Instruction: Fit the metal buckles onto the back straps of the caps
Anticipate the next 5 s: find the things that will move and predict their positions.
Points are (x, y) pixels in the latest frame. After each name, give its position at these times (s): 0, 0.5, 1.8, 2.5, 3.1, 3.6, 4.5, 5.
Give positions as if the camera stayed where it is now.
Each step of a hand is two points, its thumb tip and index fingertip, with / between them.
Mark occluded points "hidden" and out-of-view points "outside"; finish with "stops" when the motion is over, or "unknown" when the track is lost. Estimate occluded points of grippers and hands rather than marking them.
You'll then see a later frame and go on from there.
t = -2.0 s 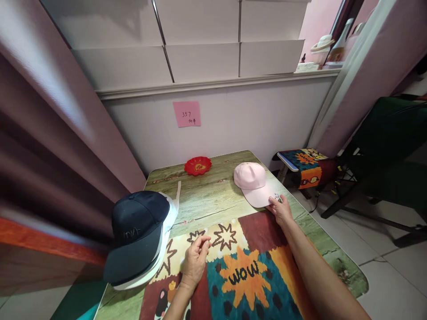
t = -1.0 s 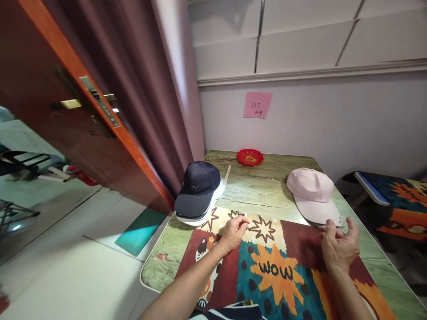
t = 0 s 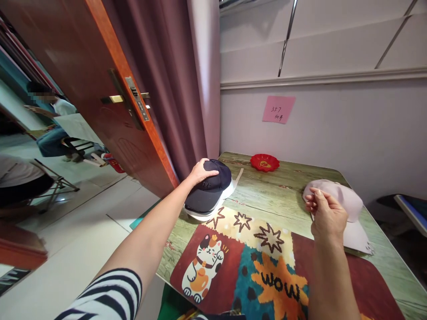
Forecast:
black baseball cap: (210, 183) (209, 180) (268, 206) (286, 230) (273, 225) (272, 224) (268, 226) (267, 224)
left hand: (218, 173)/(210, 160) (208, 166)/(202, 154) (264, 225)/(255, 213) (287, 200)/(296, 203) (270, 215)/(267, 213) (268, 207)/(268, 205) (265, 204)/(269, 198) (265, 206)/(263, 198)
right hand: (315, 190)/(312, 190) (307, 189)/(303, 189) (295, 197)/(291, 196) (287, 221)/(296, 223) (293, 219)/(294, 224) (274, 204)/(277, 214) (271, 198)/(269, 205) (272, 199)/(272, 209)

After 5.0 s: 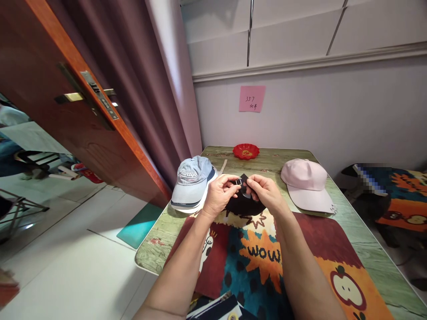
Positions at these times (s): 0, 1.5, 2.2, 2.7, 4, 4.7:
left hand: (241, 187)/(240, 181) (246, 190)/(245, 183) (243, 190)/(243, 183) (241, 181)/(240, 184) (239, 187)/(239, 186) (237, 177)/(236, 185)
right hand: (246, 179)/(247, 189) (249, 186)/(253, 197) (244, 185)/(244, 183) (243, 189)/(241, 182) (254, 196)/(253, 193) (242, 186)/(241, 187)

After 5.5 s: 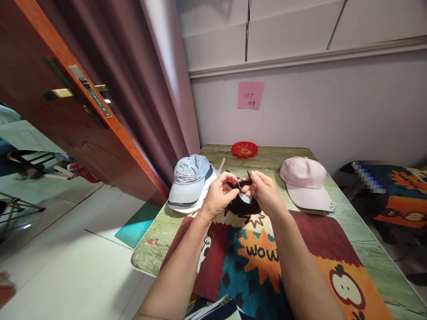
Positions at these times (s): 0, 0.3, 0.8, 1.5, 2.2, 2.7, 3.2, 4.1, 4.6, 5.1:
left hand: (243, 191)/(236, 184) (243, 187)/(236, 183) (244, 189)/(239, 184) (247, 193)/(244, 187) (247, 197)/(248, 193) (248, 197)/(249, 193) (240, 190)/(236, 184) (224, 185)/(225, 184) (234, 185)/(237, 184) (231, 188)/(234, 188)
right hand: (249, 171)/(248, 179) (248, 172)/(247, 179) (245, 179)/(253, 187) (245, 188)/(252, 192) (247, 191)/(251, 195) (246, 191)/(251, 193) (238, 193)/(237, 183) (236, 188)/(238, 185) (237, 189)/(234, 176) (240, 189)/(240, 192)

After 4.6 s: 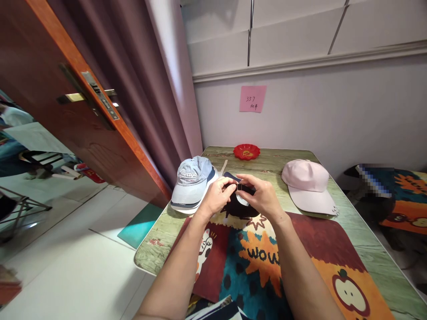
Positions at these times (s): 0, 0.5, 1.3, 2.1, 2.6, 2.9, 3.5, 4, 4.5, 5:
black baseball cap: (241, 202) (239, 201) (239, 196) (227, 192) (230, 189) (239, 183) (252, 183) (313, 138) (311, 166) (309, 181)
left hand: (236, 186)/(239, 185) (233, 189)/(235, 189) (234, 187)/(237, 188) (206, 192)/(216, 183) (212, 180)/(214, 176) (206, 163)/(215, 163) (240, 186)/(242, 185) (243, 211)/(245, 213) stops
right hand: (239, 190)/(236, 177) (241, 190)/(242, 194) (239, 186)/(242, 192) (253, 195)/(246, 176) (252, 185)/(254, 183) (262, 177)/(261, 180) (267, 200)/(267, 196) (327, 168)/(328, 166) (333, 187)/(335, 185) (335, 201)/(346, 205)

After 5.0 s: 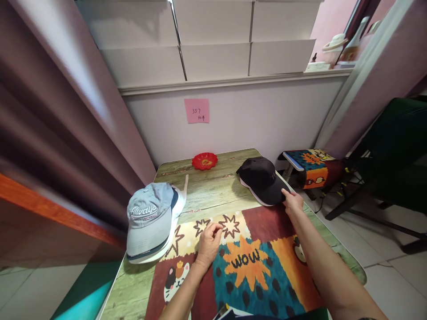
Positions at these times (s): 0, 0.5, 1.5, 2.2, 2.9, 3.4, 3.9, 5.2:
light blue-grey lettered baseball cap: (149, 218) (149, 218) (149, 218) (156, 217) (149, 217) (195, 223) (217, 219) (222, 223)
left hand: (221, 230)/(223, 232) (221, 230)/(223, 232) (223, 233)/(225, 237) (153, 197)/(148, 194) (135, 201)/(135, 204) (179, 199)/(173, 204) (178, 208)/(198, 216) (211, 219)/(208, 216)
right hand: (282, 190)/(288, 190) (261, 195)/(274, 179) (230, 190)/(228, 194) (221, 201)/(222, 202) (218, 199)/(218, 200) (221, 199)/(205, 201) (232, 190)/(221, 198) (231, 208)/(228, 208)

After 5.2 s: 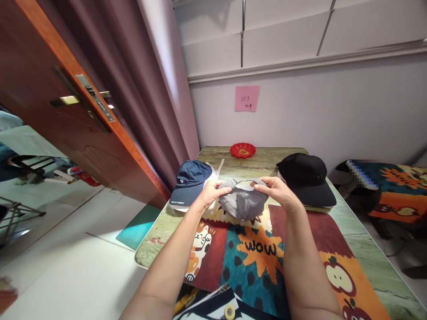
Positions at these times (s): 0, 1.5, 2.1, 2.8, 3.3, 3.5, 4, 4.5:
left hand: (233, 190)/(232, 189) (241, 183)/(241, 179) (241, 184)/(238, 177) (244, 184)/(239, 177) (244, 188)/(243, 179) (241, 188)/(240, 180) (239, 187)/(230, 174) (233, 180)/(230, 184)
right hand: (255, 187)/(252, 187) (242, 178)/(243, 182) (243, 173)/(246, 182) (241, 176)/(246, 188) (243, 180)/(249, 191) (243, 175)/(243, 180) (237, 181)/(237, 181) (232, 187)/(234, 183)

